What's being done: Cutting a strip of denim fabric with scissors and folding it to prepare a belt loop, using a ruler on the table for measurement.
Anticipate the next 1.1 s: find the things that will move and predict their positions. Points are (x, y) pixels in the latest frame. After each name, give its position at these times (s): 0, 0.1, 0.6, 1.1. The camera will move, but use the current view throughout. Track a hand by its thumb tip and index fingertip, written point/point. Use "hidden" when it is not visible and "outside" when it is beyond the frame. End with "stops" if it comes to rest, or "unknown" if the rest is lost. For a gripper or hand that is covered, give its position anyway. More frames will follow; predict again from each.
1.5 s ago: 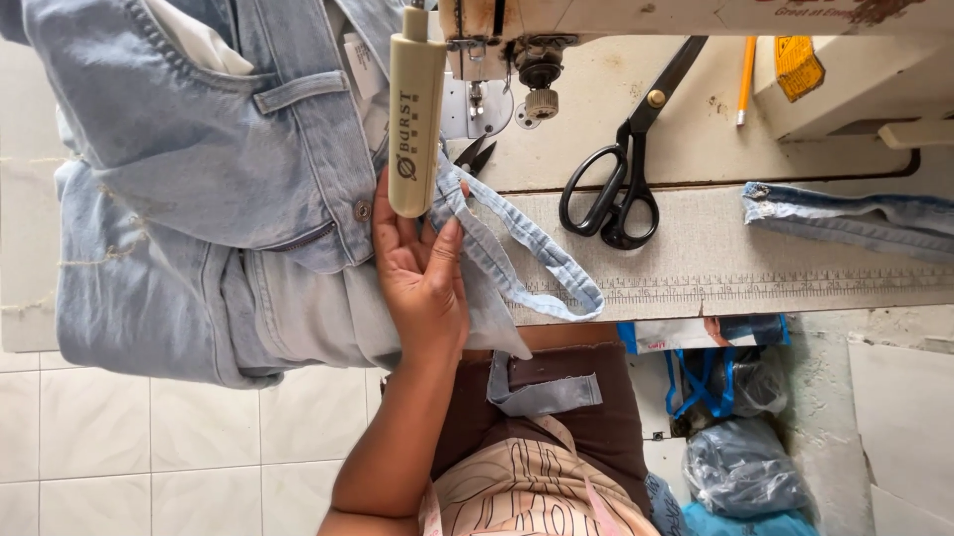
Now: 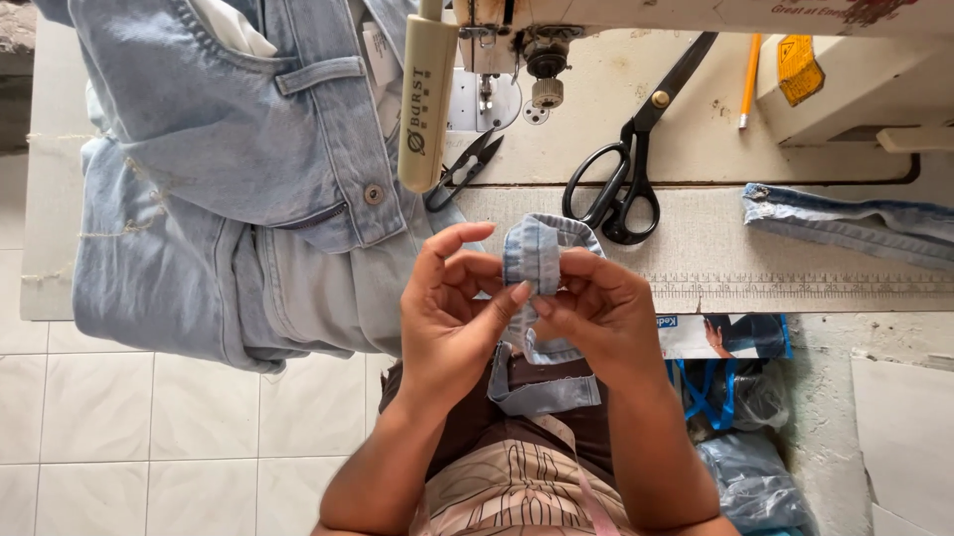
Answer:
light blue denim hem loop: (543, 277) (540, 273) (468, 292) hidden
left hand: (524, 287)/(483, 226) (513, 281)/(482, 228) (422, 333)/(452, 324) (488, 383)/(557, 367)
right hand: (538, 314)/(546, 268) (548, 321)/(548, 267) (670, 292)/(676, 271) (546, 417)/(544, 318)

